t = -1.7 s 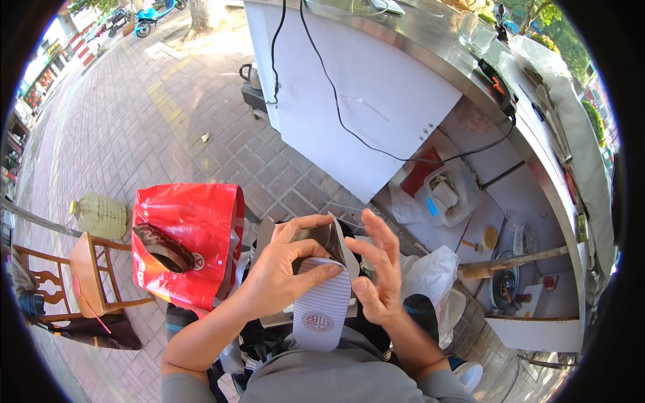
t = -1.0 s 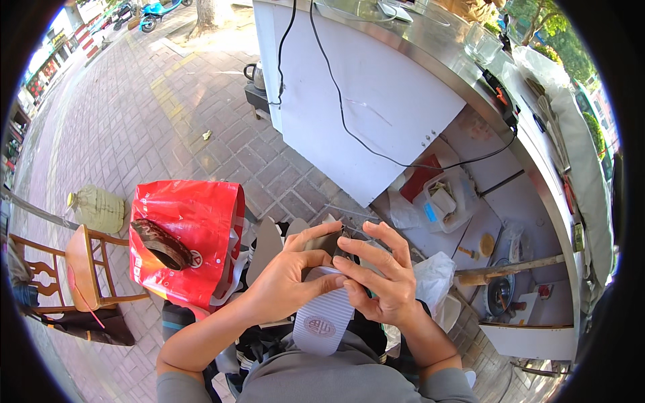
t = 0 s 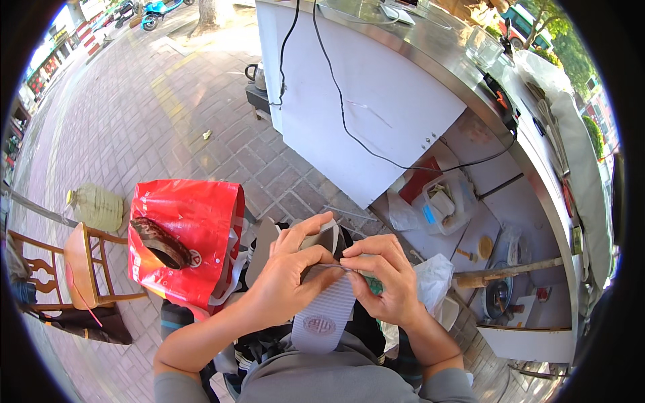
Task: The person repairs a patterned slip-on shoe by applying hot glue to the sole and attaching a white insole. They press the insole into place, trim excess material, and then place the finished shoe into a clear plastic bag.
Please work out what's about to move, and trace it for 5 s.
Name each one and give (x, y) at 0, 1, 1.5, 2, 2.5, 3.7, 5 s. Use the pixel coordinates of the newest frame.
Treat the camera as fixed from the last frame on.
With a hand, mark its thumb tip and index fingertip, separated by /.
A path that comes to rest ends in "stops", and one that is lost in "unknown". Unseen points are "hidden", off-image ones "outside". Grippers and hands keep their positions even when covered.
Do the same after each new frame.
dark patterned slip-on shoe with white sole: (324, 286) (330, 278) (319, 276) (316, 281) (311, 288) (280, 282) (276, 285)
black and orange hot glue gun: (499, 96) (499, 96) (499, 96) (499, 96) (499, 96) (533, 93) (340, 266)
left hand: (338, 277)/(331, 264) (320, 272)/(323, 240) (301, 266)/(286, 244) (298, 271)/(284, 256) (292, 287)/(291, 278) (263, 257)/(269, 252) (263, 260)/(264, 250)
right hand: (351, 274)/(347, 264) (358, 265)/(359, 257) (348, 273)/(348, 268) (343, 272)/(344, 269) (337, 271)/(332, 268) (537, 100)/(535, 114) (354, 289)/(365, 263)

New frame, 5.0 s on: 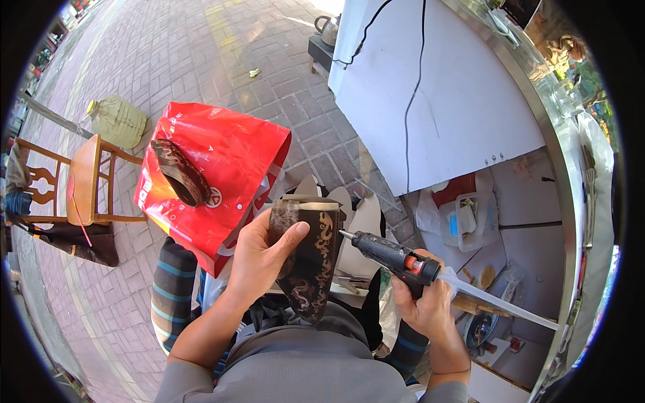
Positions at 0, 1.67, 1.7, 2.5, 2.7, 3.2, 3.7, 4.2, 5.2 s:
dark patterned slip-on shoe with white sole: (308, 256) (308, 258) (308, 258) (299, 257) (291, 260) (290, 262) (297, 259) (298, 264) (304, 261)
black and orange hot glue gun: (396, 259) (395, 253) (396, 253) (583, 180) (575, 159) stops
right hand: (388, 283)/(410, 260) (387, 281)/(411, 250) (386, 281)/(410, 250) (579, 198)/(569, 208) (578, 171)/(575, 190) (343, 254)/(323, 235) (327, 258)/(329, 235) (326, 256)/(328, 230) (328, 263)/(341, 239)

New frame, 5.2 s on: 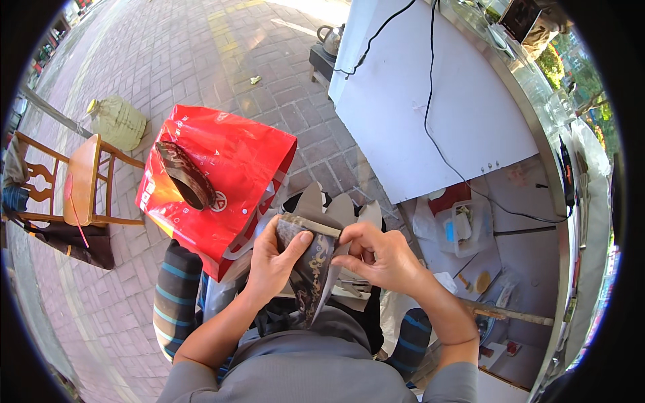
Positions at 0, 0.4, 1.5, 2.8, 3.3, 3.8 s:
dark patterned slip-on shoe with white sole: (312, 264) (312, 266) (313, 264) (327, 261) stops
left hand: (307, 232)/(304, 223) (305, 232)/(303, 227) (309, 236)/(292, 209) (326, 281)/(334, 230) (320, 282)/(336, 236) (321, 287)/(339, 234)
right hand: (335, 265)/(348, 243) (332, 264)/(350, 238) (341, 253)/(338, 234) (343, 258)/(338, 219) unknown

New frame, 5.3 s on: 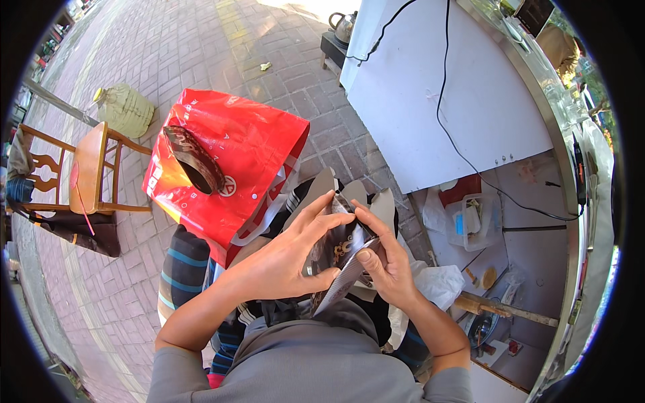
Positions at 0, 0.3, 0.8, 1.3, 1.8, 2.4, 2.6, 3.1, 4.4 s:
dark patterned slip-on shoe with white sole: (342, 252) (342, 252) (341, 252) (341, 253) (346, 251) (342, 247) (345, 252) (350, 257) (356, 260)
left hand: (330, 273)/(349, 216) (329, 272)/(350, 216) (332, 274)/(350, 216) (336, 276)/(344, 244) (343, 279)/(339, 257) (344, 269)/(330, 254) (343, 263)/(329, 249) (343, 264)/(333, 242) (348, 278)/(342, 241)

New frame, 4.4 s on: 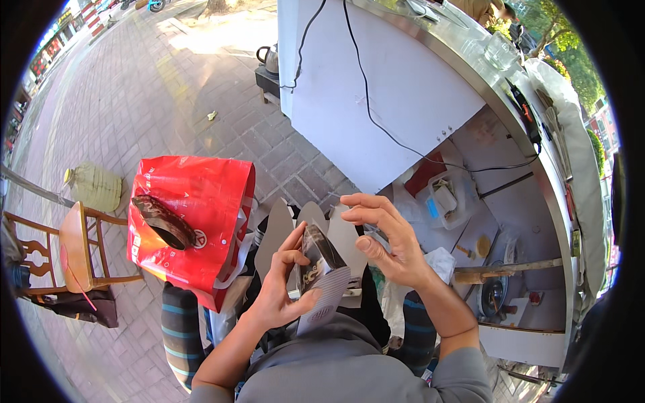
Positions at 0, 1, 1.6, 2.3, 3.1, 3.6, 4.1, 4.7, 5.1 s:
dark patterned slip-on shoe with white sole: (321, 274) (313, 276) (311, 275) (310, 275) (301, 246) (300, 253) (317, 256) (315, 259) (321, 257)
left hand: (319, 292)/(303, 260) (311, 290)/(301, 238) (308, 291)/(301, 241) (308, 290)/(300, 242) (322, 276)/(256, 225) (267, 268)/(245, 225) (287, 253)/(294, 239) (303, 255)/(307, 238) (304, 257)/(308, 241)
right hand: (353, 249)/(346, 223) (333, 266)/(327, 253) (324, 270)/(317, 263) (320, 269)/(314, 263) (313, 274)/(330, 225) (320, 279)/(325, 228) (337, 270)/(339, 231) (333, 262)/(331, 243) (335, 267)/(342, 229)

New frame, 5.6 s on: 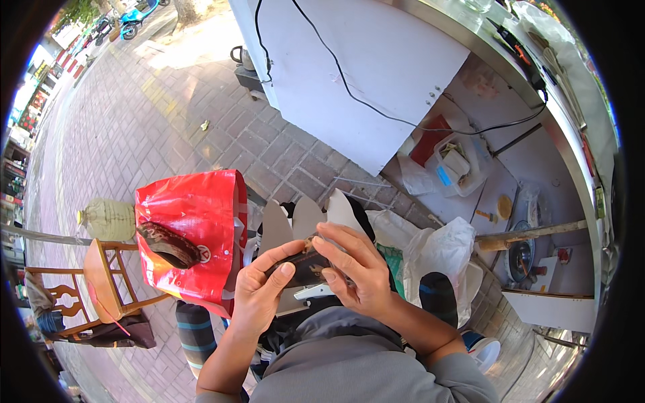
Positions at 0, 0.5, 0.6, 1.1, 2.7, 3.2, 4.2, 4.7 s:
dark patterned slip-on shoe with white sole: (305, 266) (314, 256) (316, 249) (291, 211) (304, 266) (303, 266) (323, 238) (321, 241)
black and orange hot glue gun: (520, 53) (520, 53) (520, 53) (513, 51) (382, 249) (383, 248) (410, 245) (395, 261)
left hand: (290, 265)/(299, 243) (286, 257)/(297, 235) (279, 257)/(290, 231) (242, 246)/(246, 212) (283, 267)/(293, 247) (284, 268)/(295, 247) (306, 236)/(309, 209) (288, 234)/(307, 214)
right hand: (326, 267)/(317, 239) (434, 214)/(436, 189) (525, 167)/(526, 145) (530, 66)/(536, 85) (380, 275)/(380, 262) (381, 277)/(381, 258) (395, 272)/(398, 260) (383, 288)/(397, 265)

